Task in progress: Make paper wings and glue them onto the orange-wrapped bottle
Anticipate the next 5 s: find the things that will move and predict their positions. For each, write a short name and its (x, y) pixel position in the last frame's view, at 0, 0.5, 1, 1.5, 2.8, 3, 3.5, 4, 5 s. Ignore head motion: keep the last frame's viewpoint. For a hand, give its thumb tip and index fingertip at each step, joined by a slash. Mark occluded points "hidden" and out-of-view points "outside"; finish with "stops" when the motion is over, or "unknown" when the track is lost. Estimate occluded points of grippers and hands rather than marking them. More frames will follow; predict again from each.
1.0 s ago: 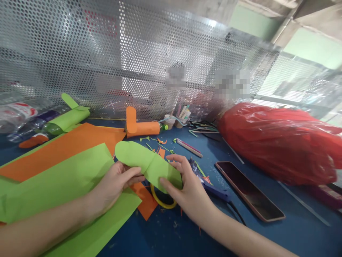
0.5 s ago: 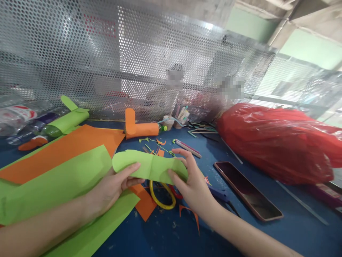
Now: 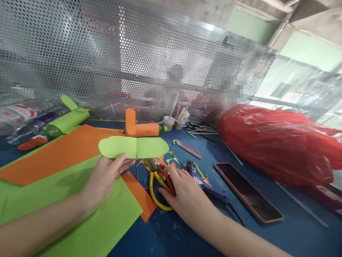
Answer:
green paper wing cutout: (134, 148) (132, 144) (120, 134) (127, 136) (137, 141) (144, 142) (142, 147) (146, 149) (142, 148)
scissors with yellow and red handles: (159, 178) (160, 177) (166, 172) (168, 181) (166, 192) (167, 194) stops
left hand: (132, 151)/(134, 152) (129, 148)/(128, 147) (122, 140)/(121, 138) (127, 142)/(126, 139) (136, 149)/(137, 151) (140, 153)/(139, 151) (140, 153)/(140, 153) (146, 163)/(143, 159) (140, 158)/(141, 160)
right hand: (163, 187)/(163, 175) (165, 188)/(166, 182) (156, 189)/(162, 189) (165, 197)/(163, 204) (163, 201)/(164, 214) (164, 207)/(162, 211) (160, 226)/(158, 206) (167, 230)/(153, 203) (163, 228)/(164, 210)

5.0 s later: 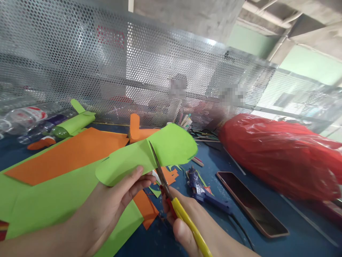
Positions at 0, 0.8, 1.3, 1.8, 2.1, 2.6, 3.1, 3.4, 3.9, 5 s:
green paper wing cutout: (148, 153) (147, 153) (149, 154) (146, 153) (145, 156) (142, 158) (140, 159) (142, 162) (146, 161) (145, 162)
scissors with yellow and red handles: (173, 201) (172, 198) (173, 198) (174, 194) (171, 194) stops
left hand: (146, 164)/(146, 165) (147, 163)/(147, 163) (150, 162)/(147, 159) (118, 127)/(139, 144) (142, 147)/(144, 152) (141, 151)/(141, 154) (141, 152)/(141, 155) stops
right hand: (169, 232)/(167, 216) (170, 217)/(172, 217) (169, 217)/(174, 219) (175, 210)/(176, 217) (169, 209)/(175, 213) (168, 215)/(170, 213) (168, 219)/(169, 212) (167, 219)/(164, 207) (171, 218)/(166, 212) (169, 219)/(169, 214)

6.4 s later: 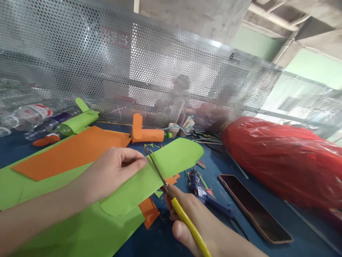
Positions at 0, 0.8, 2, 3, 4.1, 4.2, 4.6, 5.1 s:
green paper wing cutout: (152, 173) (149, 172) (163, 170) (162, 156) (166, 159) stops
scissors with yellow and red handles: (173, 201) (172, 199) (188, 161) (190, 161) (172, 175) (173, 174) (170, 181) (171, 190)
small orange paper strip: (150, 212) (150, 212) (150, 212) (150, 212) (147, 178) (142, 170) (135, 171) (139, 192)
left hand: (150, 162)/(149, 174) (150, 159)/(149, 171) (169, 160)/(169, 156) (165, 148)/(166, 144) (150, 176)/(150, 174) (147, 160)/(148, 160) (144, 157)/(144, 157) (147, 169)/(149, 171)
right hand: (173, 231)/(160, 210) (170, 223)/(169, 213) (181, 166)/(182, 170) (184, 162)/(182, 170) (172, 182)/(174, 177) (174, 180)/(176, 178) (172, 190)/(177, 186) (177, 203)/(174, 188)

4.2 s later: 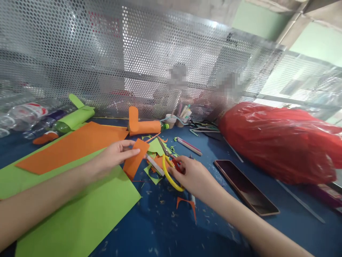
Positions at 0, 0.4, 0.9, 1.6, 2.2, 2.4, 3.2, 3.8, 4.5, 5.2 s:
scissors with yellow and red handles: (168, 161) (166, 168) (167, 176) (167, 181) (167, 181) (167, 181) (174, 171) (171, 167) stops
small orange paper strip: (136, 158) (129, 160) (134, 180) (137, 183) (137, 182) (138, 188) (137, 202) (146, 201) (154, 198) (153, 191)
blue hot glue gun: (193, 164) (193, 164) (193, 164) (197, 178) (194, 167) (199, 170) stops
left hand: (143, 150)/(145, 150) (140, 147)/(141, 147) (143, 158)/(146, 160) (147, 166)/(149, 165) (150, 170)/(150, 171) (152, 178)/(154, 179) (150, 188)/(153, 190) (141, 218)/(146, 199) (157, 198)/(155, 189) (156, 185)/(156, 179)
right hand: (170, 167)/(173, 166) (169, 177)/(173, 172) (173, 187)/(171, 174) (211, 189)/(202, 180) (194, 167)/(189, 161) (167, 180)/(167, 169) (181, 182)/(174, 182) (162, 198)/(158, 202) (166, 190)/(160, 192) (156, 203)/(150, 196)

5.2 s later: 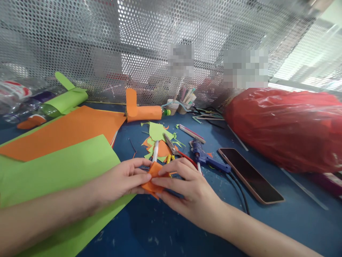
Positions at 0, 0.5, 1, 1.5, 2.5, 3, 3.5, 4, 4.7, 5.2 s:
small orange paper strip: (154, 180) (157, 180) (158, 184) (160, 189) (157, 204) (154, 191) (157, 185) (157, 185) (161, 202) (159, 189)
left hand: (157, 174)/(157, 167) (159, 174)/(157, 166) (160, 179)/(158, 171) (162, 184)/(160, 172) (158, 177)/(154, 189) (157, 172)/(153, 181) (159, 181)/(161, 177) (159, 181)/(159, 178) (160, 198)/(162, 198) (160, 179)/(159, 190)
right hand: (158, 194)/(151, 186) (167, 165)/(166, 172) (163, 171)/(165, 175) (163, 174)/(167, 180) (157, 185)/(166, 191) (163, 173)/(165, 182) (163, 173)/(166, 176) (163, 174)/(166, 176) (162, 177)/(164, 184) (171, 162)/(170, 169)

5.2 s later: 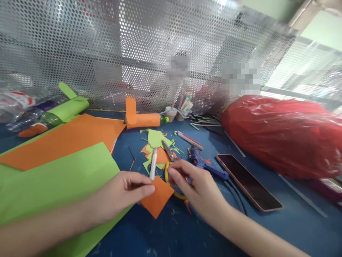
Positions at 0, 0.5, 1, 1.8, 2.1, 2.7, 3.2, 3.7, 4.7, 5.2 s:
scissors with yellow and red handles: (173, 161) (174, 165) (181, 151) (176, 176) (175, 177) (176, 176) (173, 178) (172, 180) stops
small orange paper strip: (157, 197) (148, 178) (139, 161) (129, 146) (128, 145) (133, 150) (132, 150) (136, 159) stops
left hand: (158, 187)/(157, 198) (151, 169)/(152, 170) (142, 154)/(144, 154) (128, 140)/(134, 140) (127, 139)/(134, 138) (133, 142)/(134, 142) (136, 143)/(137, 143) (142, 152)/(142, 150) (142, 151)/(145, 152) (143, 151)/(146, 151)
right hand: (168, 169)/(168, 176) (173, 173)/(182, 173) (182, 156)/(178, 162) (193, 171)/(170, 203) (192, 173)/(171, 208) (188, 167)/(170, 205) (190, 171)/(168, 210) (190, 173)/(170, 225) (193, 167)/(175, 214) (185, 166)/(176, 213)

